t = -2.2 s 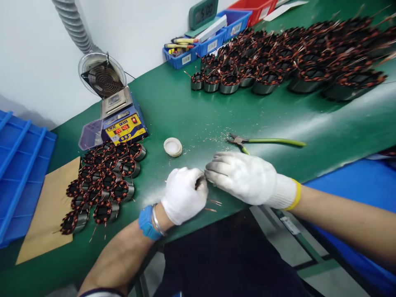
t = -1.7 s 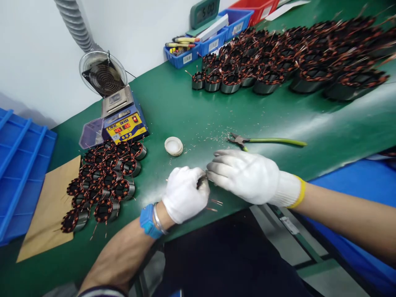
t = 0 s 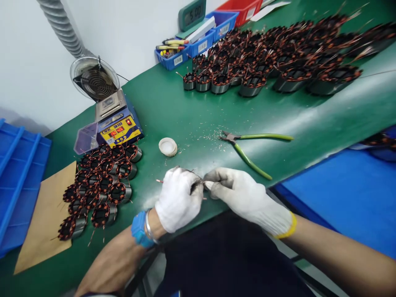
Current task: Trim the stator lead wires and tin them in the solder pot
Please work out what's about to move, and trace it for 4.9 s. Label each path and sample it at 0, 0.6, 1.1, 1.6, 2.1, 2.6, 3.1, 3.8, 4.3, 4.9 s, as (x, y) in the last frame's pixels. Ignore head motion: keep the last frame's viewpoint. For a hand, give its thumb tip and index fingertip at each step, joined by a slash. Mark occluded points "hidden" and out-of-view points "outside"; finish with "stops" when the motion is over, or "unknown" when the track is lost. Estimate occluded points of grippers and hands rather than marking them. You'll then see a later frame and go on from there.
copper-wound stator: (194, 188) (193, 186) (194, 188) (194, 187) (194, 187) (194, 186) (185, 185) (193, 186) stops
left hand: (195, 183)/(199, 188) (194, 182)/(196, 189) (194, 184)/(196, 191) (194, 183)/(196, 189) (194, 184)/(196, 190) (194, 183)/(196, 188) (192, 185)/(196, 181) (196, 179)/(200, 180) (195, 179)/(199, 182) (198, 181)/(200, 184)
right hand: (205, 186)/(205, 186) (211, 183)/(201, 181) (209, 185)/(201, 182) (208, 183)/(201, 183) (212, 182)/(202, 183) (209, 180)/(202, 182) (207, 187)/(212, 185) (202, 184)/(203, 182) (207, 182)/(206, 181) (209, 182)/(203, 177)

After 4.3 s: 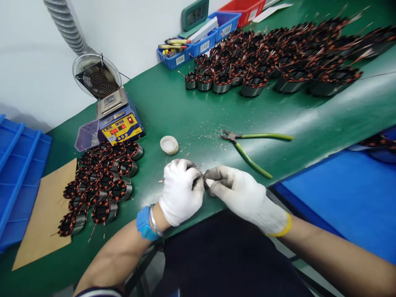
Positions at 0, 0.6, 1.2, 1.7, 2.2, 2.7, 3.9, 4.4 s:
copper-wound stator: (195, 182) (196, 185) (196, 186) (195, 184) (195, 182) (197, 183) (179, 185) (185, 175)
left hand: (197, 176)/(200, 180) (199, 179)/(201, 182) (198, 178)/(200, 181) (197, 177)/(200, 179) (198, 176)/(202, 179) (200, 178)/(202, 182) (177, 186)/(182, 171) (188, 173)/(188, 179)
right hand: (208, 180)/(207, 180) (210, 180)/(204, 176) (214, 180)/(205, 178) (215, 180)/(202, 167) (215, 178)/(205, 174) (214, 179)/(205, 174) (206, 179)/(201, 174) (191, 169)/(194, 169)

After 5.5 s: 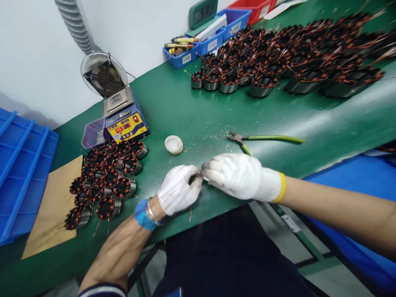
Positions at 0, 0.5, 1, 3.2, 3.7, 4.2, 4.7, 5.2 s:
copper-wound stator: (194, 179) (194, 180) (195, 181) (185, 173) (184, 178) (183, 180) (184, 179) (183, 185)
green-handled wire cutters: (252, 143) (252, 143) (252, 143) (224, 194) (232, 187) (223, 193) (215, 199) (222, 200)
left hand: (197, 178)/(195, 185) (197, 179)/(197, 186) (198, 180)/(198, 187) (187, 169)/(191, 172) (191, 181)/(184, 162) (184, 176)/(185, 179) (185, 174)/(188, 182) (186, 181)/(190, 175)
right hand: (205, 176)/(204, 176) (211, 176)/(205, 178) (213, 174)/(202, 175) (209, 203)/(201, 191) (218, 201)/(218, 194) unknown

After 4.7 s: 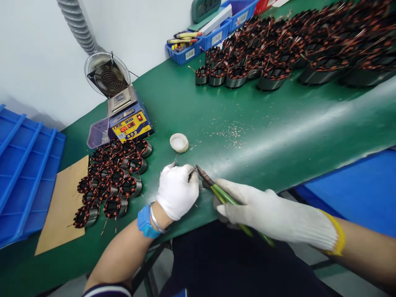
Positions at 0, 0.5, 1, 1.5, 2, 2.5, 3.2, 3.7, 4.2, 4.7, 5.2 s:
copper-wound stator: (191, 178) (190, 184) (196, 186) (195, 186) (192, 184) (192, 184) (198, 185) (180, 179) (155, 176) (164, 178) (145, 173)
green-handled wire cutters: (225, 198) (233, 200) (235, 217) (230, 213) (237, 218) (228, 215) (226, 214) (263, 175) (257, 171) (259, 170) (285, 132)
left hand: (191, 173)/(195, 181) (193, 180)/(197, 174) (199, 182)/(201, 185) (197, 181)/(199, 185) (196, 180)/(198, 183) (196, 177)/(198, 181) (201, 180)/(199, 183) (189, 183)/(180, 165) (141, 170)/(157, 165) (152, 173)/(159, 162) (149, 169)/(144, 157)
right hand: (215, 209)/(211, 201) (221, 213)/(217, 203) (223, 233)/(209, 212) (216, 221)/(206, 206) (220, 230)/(218, 221) (211, 224)/(206, 212) (206, 217)/(208, 213) (249, 177)/(240, 161) (249, 165)/(235, 159) (246, 169)/(236, 160) (281, 135)/(283, 125)

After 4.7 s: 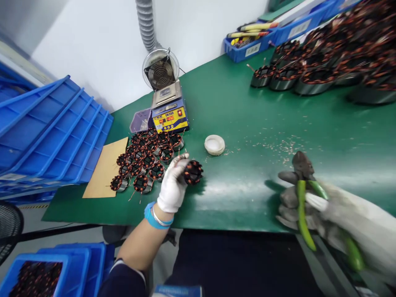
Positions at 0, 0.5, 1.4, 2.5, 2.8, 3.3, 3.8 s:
copper-wound stator: (192, 172) (173, 164) stops
green-handled wire cutters: (313, 198) (384, 164) outside stops
copper-wound stator: outside outside (260, 175) (235, 189) (239, 191) (241, 193) (242, 193)
left hand: (182, 165)/(190, 158) (177, 162)/(175, 149) (209, 178)/(208, 163) (237, 182)/(242, 190) (240, 183)/(247, 193) (244, 185)/(249, 194) (247, 186)/(251, 194)
right hand: (293, 191)/(282, 179) (370, 166)/(378, 155) (276, 188)/(248, 178) (252, 199)/(247, 197) (254, 187)/(252, 186) (258, 187)/(251, 189) unknown

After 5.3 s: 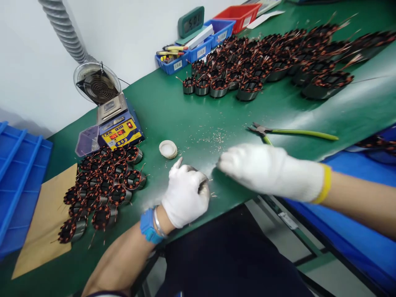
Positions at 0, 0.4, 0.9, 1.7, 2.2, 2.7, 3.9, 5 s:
copper-wound stator: (200, 189) (196, 197) (196, 191) (196, 190) (196, 191) (198, 192) (200, 195) (195, 192)
left hand: (201, 181)/(205, 188) (199, 192)/(202, 189) (197, 188)/(203, 189) (198, 185)/(202, 189) (198, 184)/(202, 189) (202, 187)/(204, 191) (203, 188)/(205, 192) (199, 186)/(204, 188)
right hand: (227, 169)/(225, 173) (209, 196)/(202, 188) (207, 188)/(204, 185) (215, 189)/(208, 184) (209, 184)/(204, 186) (209, 186)/(210, 194) (216, 190)/(205, 189) (209, 188)/(209, 191)

